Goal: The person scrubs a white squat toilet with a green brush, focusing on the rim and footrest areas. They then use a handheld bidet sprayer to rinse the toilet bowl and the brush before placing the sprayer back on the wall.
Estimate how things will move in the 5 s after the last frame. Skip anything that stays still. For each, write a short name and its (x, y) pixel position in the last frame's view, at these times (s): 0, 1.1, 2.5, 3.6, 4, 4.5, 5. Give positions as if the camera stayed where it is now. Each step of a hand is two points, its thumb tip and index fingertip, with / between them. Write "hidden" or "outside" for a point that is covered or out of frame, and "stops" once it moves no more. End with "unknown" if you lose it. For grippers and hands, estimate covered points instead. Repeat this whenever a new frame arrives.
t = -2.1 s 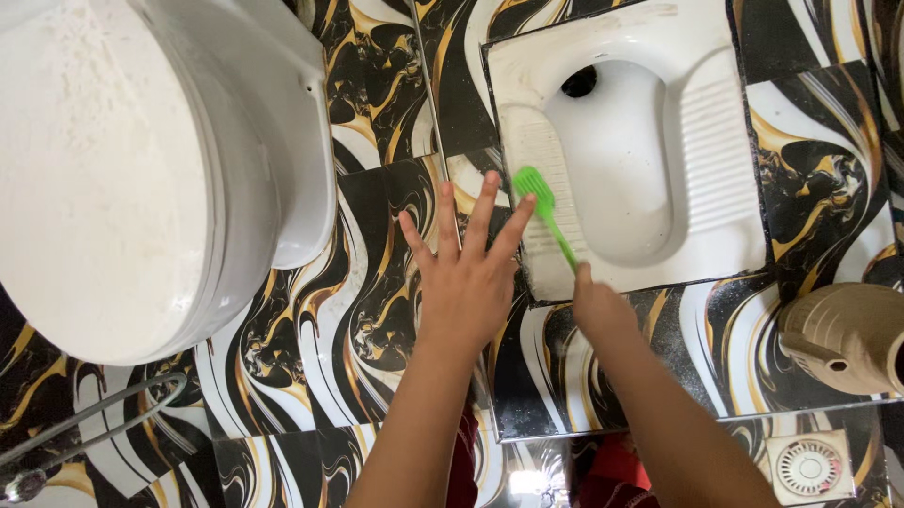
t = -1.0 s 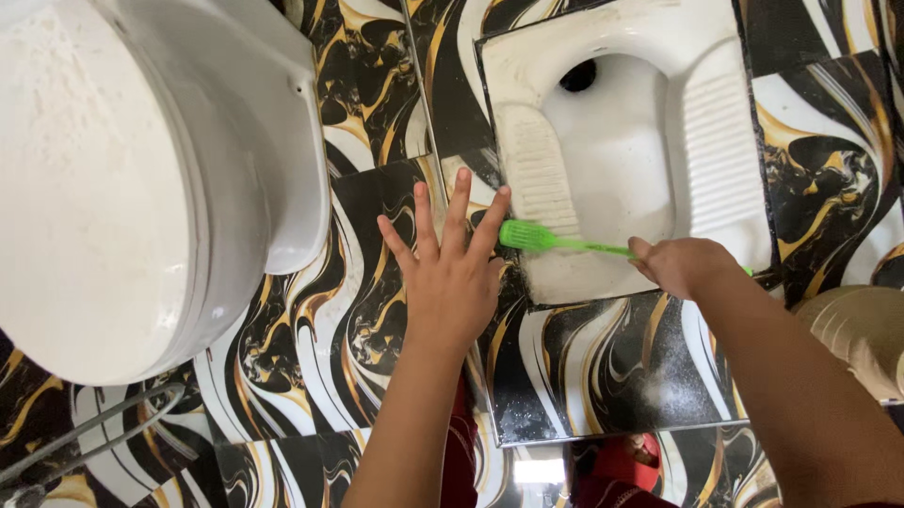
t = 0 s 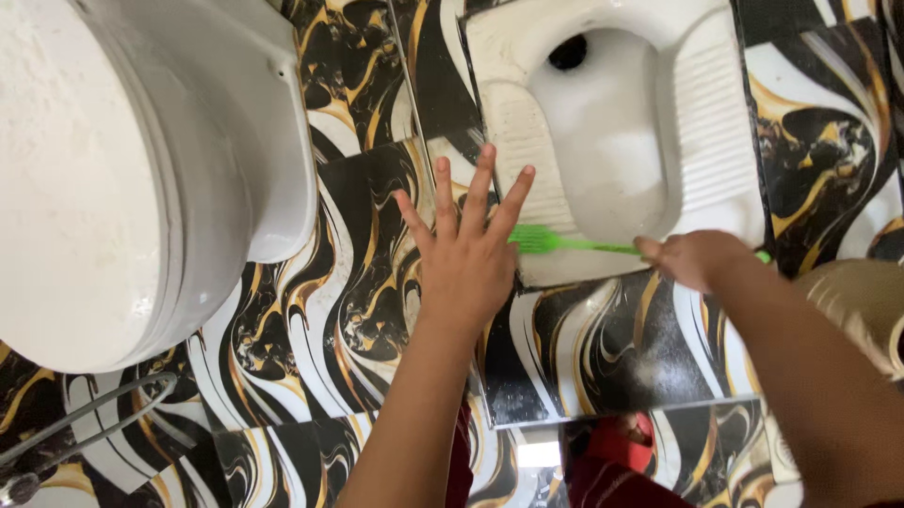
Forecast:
green toilet brush: (599, 246) (639, 253) (649, 273) (564, 382) (348, 399) outside outside
left hand: (501, 243)/(527, 172) (488, 241)/(523, 176) (517, 274)/(531, 200) outside unknown
right hand: (637, 242)/(652, 263) (703, 262)/(648, 248) (646, 331)/(632, 284) (594, 505)/(639, 448) outside/(477, 472) outside outside

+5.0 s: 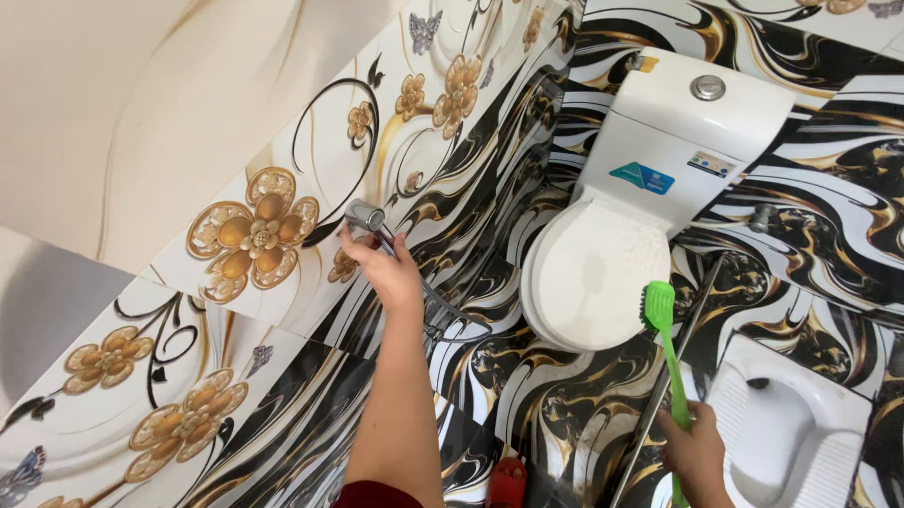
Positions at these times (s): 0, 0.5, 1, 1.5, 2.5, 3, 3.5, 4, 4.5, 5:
green toilet brush: (672, 367) (646, 317) (744, 402) (832, 480) (852, 490) (844, 498) outside outside outside outside
chrome handheld bidet sprayer: (379, 231) (423, 248) (614, 338) (731, 397) (740, 386) (711, 393) (731, 404) (717, 405) (734, 419) (732, 417)
left hand: (400, 235)/(343, 226) (442, 254)/(400, 237) (600, 346)/(592, 313) (689, 400)/(698, 376) (700, 392)/(697, 366) (670, 397)/(669, 374) (689, 407)/(690, 383) (674, 405)/(676, 380) (686, 417)/(690, 395) (683, 414)/(687, 392)
right hand: (657, 410)/(682, 407) (638, 366)/(660, 359) (720, 439)/(744, 440) (797, 507)/outside outside outside outside outside outside outside

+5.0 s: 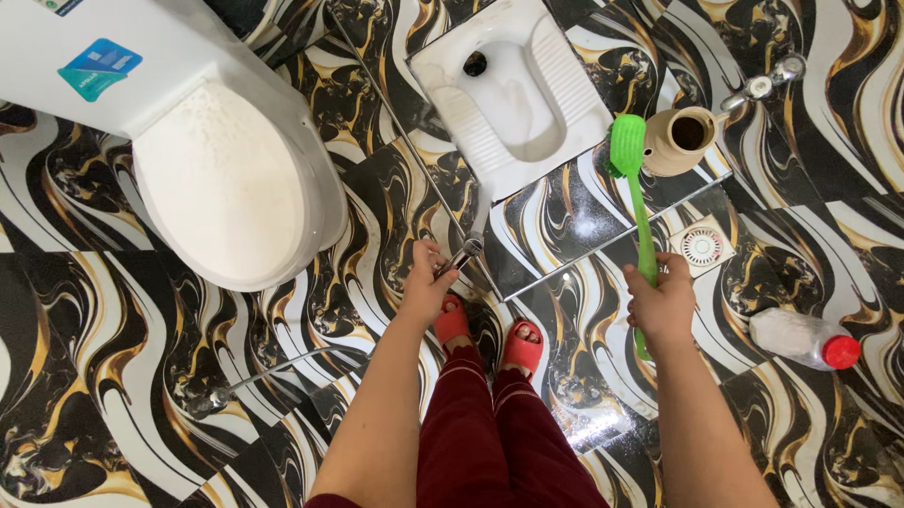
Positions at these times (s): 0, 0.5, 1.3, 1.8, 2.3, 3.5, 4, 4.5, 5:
green toilet brush: (641, 219) (643, 223) (651, 225) (617, 218) (562, 207) (521, 205) (519, 199) (512, 193) (511, 176)
chrome handheld bidet sprayer: (463, 255) (483, 258) (479, 242) (432, 234) (388, 231) (365, 205) (353, 188) (340, 178) (333, 140)
left hand: (455, 271)/(437, 251) (475, 271)/(459, 247) (469, 257)/(451, 235) (427, 252)/(403, 232) (388, 252)/(362, 235) (362, 224)/(337, 206) (350, 210)/(324, 192) (340, 196)/(312, 178) (333, 164)/(305, 144)
right hand: (625, 268)/(648, 261) (628, 271)/(648, 264) (634, 274)/(656, 269) (605, 270)/(629, 262) (555, 260)/(576, 248) (515, 256)/(535, 247) (513, 249)/(536, 243) (504, 242)/(530, 236) (502, 226)/(525, 224)

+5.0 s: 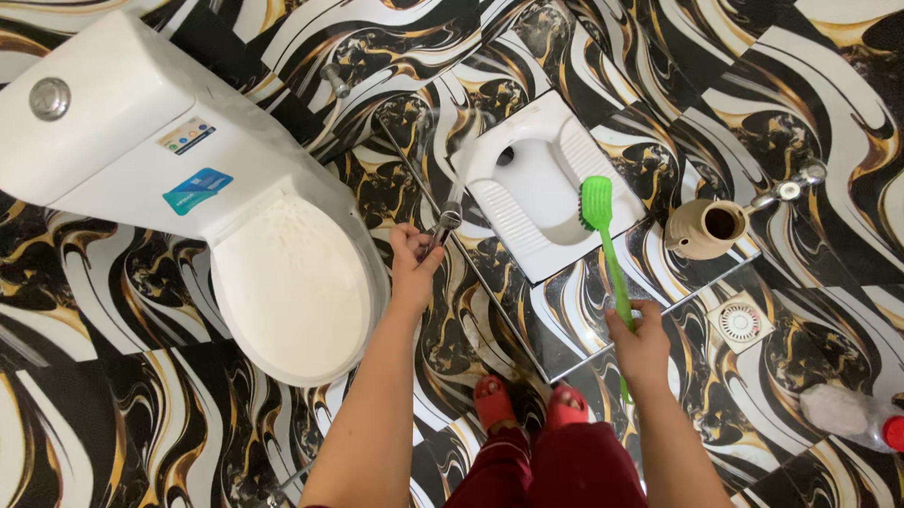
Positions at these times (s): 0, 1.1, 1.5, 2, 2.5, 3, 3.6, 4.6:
green toilet brush: (612, 265) (554, 137) (523, 153) (487, 157) (481, 161) (476, 162) (463, 140) (463, 143)
chrome handheld bidet sprayer: (441, 230) (423, 182) (412, 161) (424, 140) (430, 147) (430, 152) (428, 151) (419, 152)
left hand: (439, 251)/(416, 234) (417, 201)/(401, 186) (409, 178)/(395, 165) (418, 154)/(404, 139) (424, 160)/(411, 145) (425, 163)/(412, 148) (422, 162)/(410, 149) (415, 164)/(402, 152)
right hand: (608, 314)/(625, 310) (552, 163)/(567, 167) (523, 168)/(529, 168) (482, 164)/(481, 167) (478, 170)/(477, 169) (474, 171)/(478, 171) (472, 175)/(474, 154) (479, 172)/(473, 151)

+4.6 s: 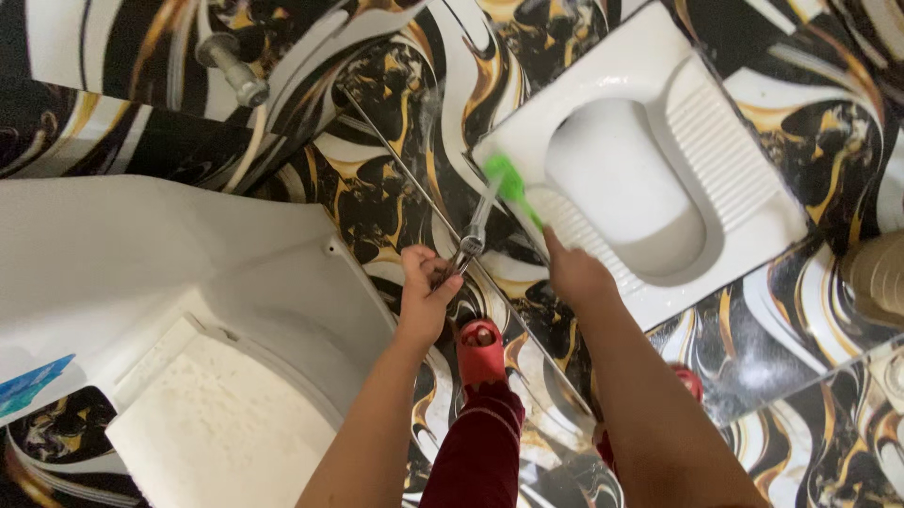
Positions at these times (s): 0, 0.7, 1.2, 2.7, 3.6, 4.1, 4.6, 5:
green toilet brush: (530, 213) (538, 230) (657, 248) (874, 258) (903, 397) outside outside outside
chrome handheld bidet sprayer: (463, 257) (474, 265) (496, 276) (566, 322) (565, 345) (573, 349) (595, 362) (586, 360)
left hand: (458, 278)/(435, 260) (466, 286)/(443, 264) (489, 299)/(467, 278) (566, 347)/(537, 336) (567, 372)/(534, 352) (568, 377)/(537, 356) (585, 391)/(557, 365) (579, 393)/(548, 371)
right hand: (561, 266)/(548, 224) (563, 288)/(551, 245) (660, 304)/(671, 268) (881, 331)/(900, 287) (883, 466)/outside (903, 485)/outside (875, 495)/outside (884, 503)/outside

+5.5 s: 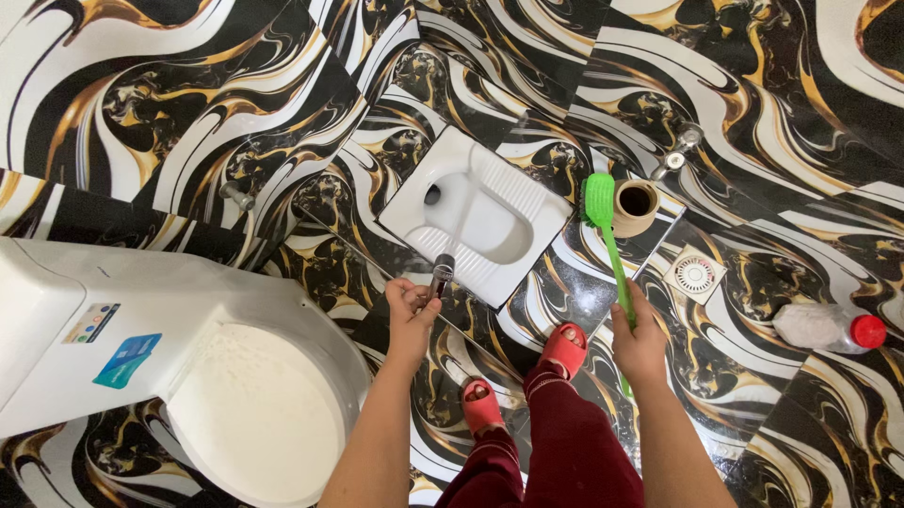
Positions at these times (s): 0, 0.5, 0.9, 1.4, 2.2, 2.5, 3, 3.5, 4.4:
green toilet brush: (616, 262) (623, 258) (625, 254) (619, 253) (626, 261) (629, 261) (627, 265) (604, 236) (552, 185)
chrome handheld bidet sprayer: (441, 278) (458, 273) (471, 275) (476, 277) (483, 275) (486, 279) (479, 286) (467, 257) (460, 209)
left hand: (438, 301)/(414, 289) (452, 296)/(431, 281) (464, 298)/(443, 280) (469, 301)/(448, 281) (476, 298)/(456, 278) (477, 302)/(458, 283) (467, 307)/(449, 286) (457, 283)/(439, 266) (454, 224)/(439, 209)
right hand: (614, 306)/(630, 280) (617, 303)/(636, 277) (621, 298)/(638, 272) (616, 294)/(633, 269) (620, 307)/(638, 280) (623, 306)/(642, 281) (622, 305)/(640, 278) (601, 273)/(617, 251) (540, 213)/(557, 198)

